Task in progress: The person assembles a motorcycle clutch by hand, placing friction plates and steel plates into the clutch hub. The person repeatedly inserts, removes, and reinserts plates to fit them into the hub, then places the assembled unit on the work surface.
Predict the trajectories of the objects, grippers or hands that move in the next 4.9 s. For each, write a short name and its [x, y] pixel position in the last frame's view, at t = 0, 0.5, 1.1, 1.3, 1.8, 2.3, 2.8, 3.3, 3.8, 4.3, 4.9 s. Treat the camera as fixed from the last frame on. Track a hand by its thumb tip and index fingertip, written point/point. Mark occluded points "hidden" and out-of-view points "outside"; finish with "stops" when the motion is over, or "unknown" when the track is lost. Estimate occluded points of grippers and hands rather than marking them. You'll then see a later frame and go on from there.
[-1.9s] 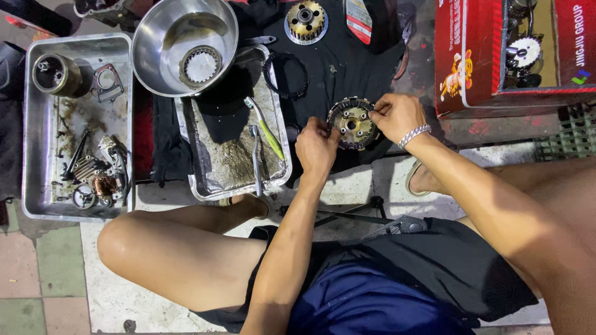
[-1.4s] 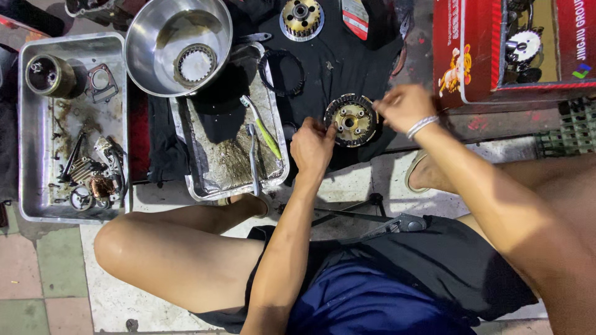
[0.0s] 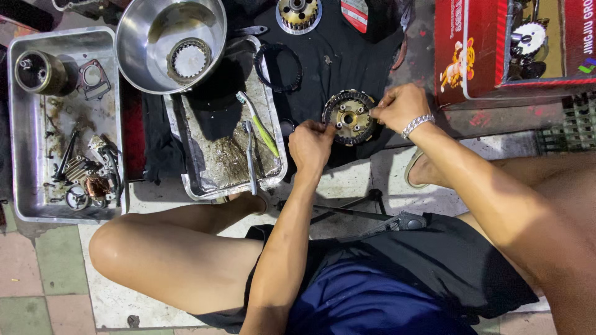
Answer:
left hand: [333, 126]/[323, 130] [329, 122]/[321, 126] [330, 122]/[323, 125] [331, 123]/[322, 126] [330, 122]/[322, 124] [337, 128]/[319, 128] [349, 147]/[325, 133] [344, 142]/[330, 129] [347, 131]/[320, 100] [338, 128]/[316, 105] [329, 120]/[314, 106]
right hand: [375, 112]/[382, 111] [371, 117]/[382, 117] [374, 118]/[381, 114] [376, 120]/[382, 117] [373, 120]/[381, 117] [369, 130]/[381, 115] [368, 140]/[380, 113] [369, 141]/[375, 104] [379, 116]/[367, 101] [377, 105]/[369, 101] [374, 99]/[366, 94]

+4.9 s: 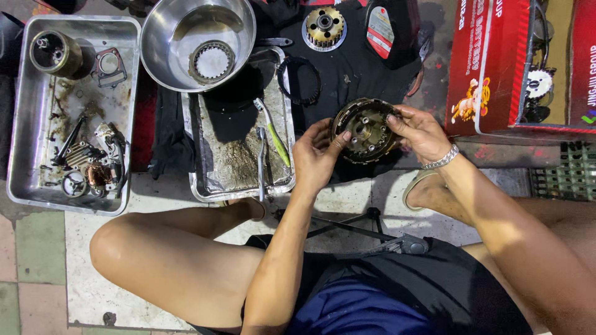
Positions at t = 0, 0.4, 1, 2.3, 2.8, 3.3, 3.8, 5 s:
round metal clutch basket with hub: [366, 131] [359, 137] [356, 148] [354, 136] stops
toothed steel clutch plate: [211, 62] [211, 62] [211, 62] [211, 62] [211, 62] [215, 60] [211, 64] [356, 128]
left hand: [349, 135]/[334, 119] [347, 132]/[332, 116] [356, 140]/[343, 119] [342, 150]/[334, 128] [342, 143]/[332, 129] [226, 59]/[209, 50] [222, 44]/[216, 45] [360, 156]/[360, 144]
right hand: [391, 120]/[382, 113] [386, 130]/[381, 116] [367, 145]/[364, 122] [374, 138]/[369, 133] [369, 141]/[367, 136] [369, 129]/[378, 100] [393, 116]/[400, 91] [386, 134]/[389, 113]

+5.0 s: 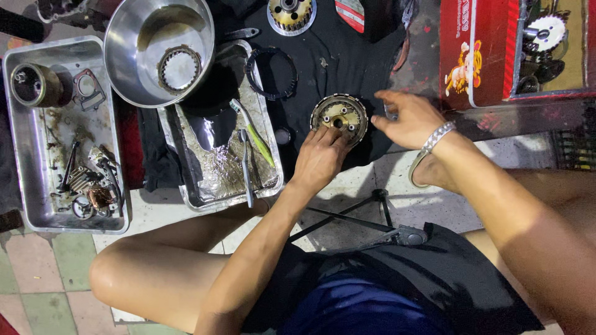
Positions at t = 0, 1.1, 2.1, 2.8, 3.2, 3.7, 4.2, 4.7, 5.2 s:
black tabbed friction plate ring: [271, 73] [271, 73] [271, 73] [271, 73] [271, 73] [271, 73] [276, 81] [306, 96] [319, 105]
left hand: [346, 149]/[346, 136] [337, 111]/[335, 91] [336, 107]/[341, 93] [341, 109]/[344, 92] [338, 112]/[344, 94] [339, 113]/[340, 92] [287, 96]/[286, 99] [300, 143]/[312, 126] [286, 126]/[280, 114]
right hand: [374, 120]/[377, 94] [360, 123]/[366, 107] [359, 124]/[366, 107] [358, 125]/[363, 111] [358, 124]/[364, 109] [357, 126]/[363, 111] [370, 109]/[380, 82] [347, 118]/[340, 118] [356, 121]/[351, 121]

